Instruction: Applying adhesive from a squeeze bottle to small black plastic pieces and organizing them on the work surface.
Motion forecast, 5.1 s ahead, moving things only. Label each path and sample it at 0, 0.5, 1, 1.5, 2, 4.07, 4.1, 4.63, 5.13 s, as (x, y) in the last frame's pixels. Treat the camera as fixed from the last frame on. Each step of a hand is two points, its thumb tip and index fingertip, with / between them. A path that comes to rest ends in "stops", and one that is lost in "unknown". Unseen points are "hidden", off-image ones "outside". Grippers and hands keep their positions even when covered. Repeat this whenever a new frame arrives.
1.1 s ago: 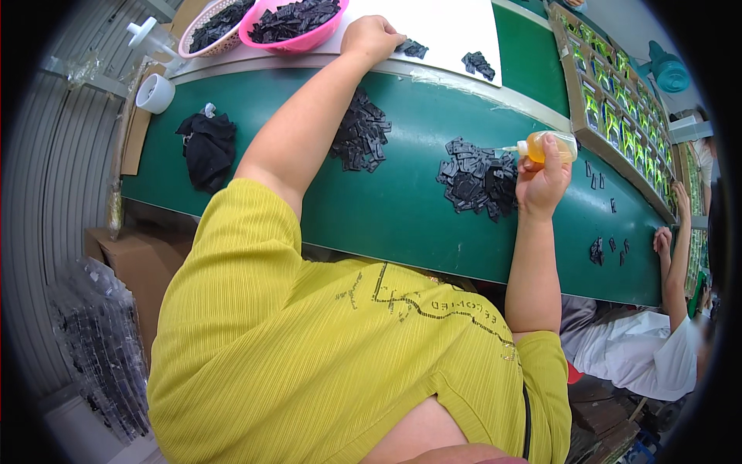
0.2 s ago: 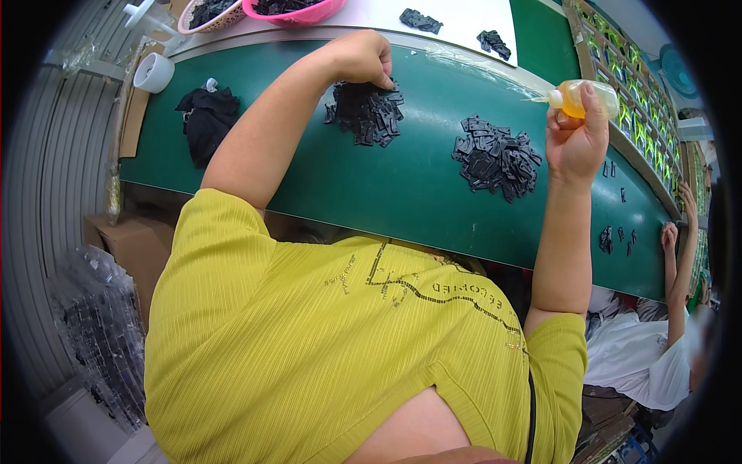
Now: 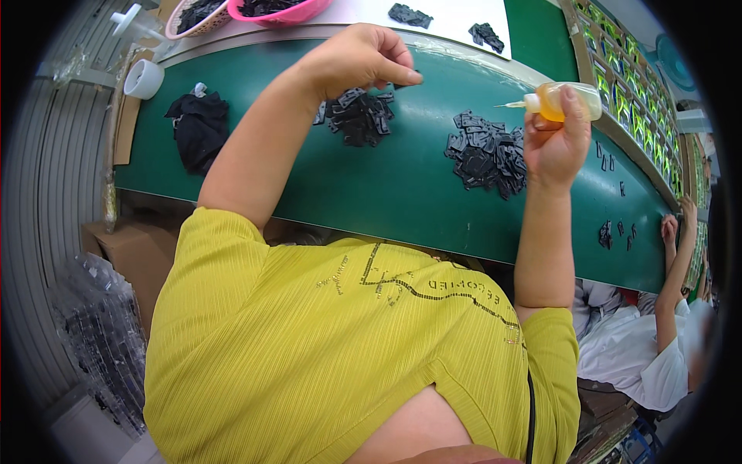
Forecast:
squeeze bottle of amber glue: (563, 102) (523, 116) (519, 117) (523, 117) (514, 121) (546, 114) (545, 113) (538, 117) (525, 117)
small black plastic piece: (417, 74) (455, 131) (456, 133) (456, 135) (456, 133) hidden hidden hidden hidden
small black plastic piece: hidden hidden hidden hidden hidden (440, 107) (447, 120) (463, 137) (462, 137)
left hand: (413, 84)/(406, 74) (455, 137)/(455, 128) (456, 139)/(455, 132) (457, 138)/(456, 131) (457, 133)/(455, 128) (436, 112)/(422, 103) (446, 122)/(431, 113) (464, 147)/(458, 140) (464, 146)/(461, 132)
right hand: (569, 93)/(559, 89) (512, 109)/(515, 103) (503, 110)/(514, 98) (507, 109)/(514, 102) (501, 115)/(509, 104) (546, 104)/(541, 101) (545, 104)/(540, 101) (533, 111)/(530, 104) (514, 112)/(516, 106)

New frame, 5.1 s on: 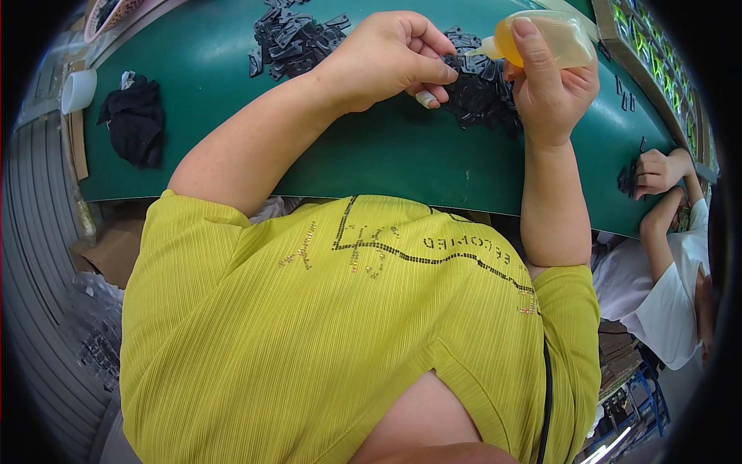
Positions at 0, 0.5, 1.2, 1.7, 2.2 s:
right hand: (525, 31)/(527, 24) (574, 53)/(575, 48) (531, 43)/(528, 28) (519, 46)/(522, 30) (529, 39)/(525, 28)

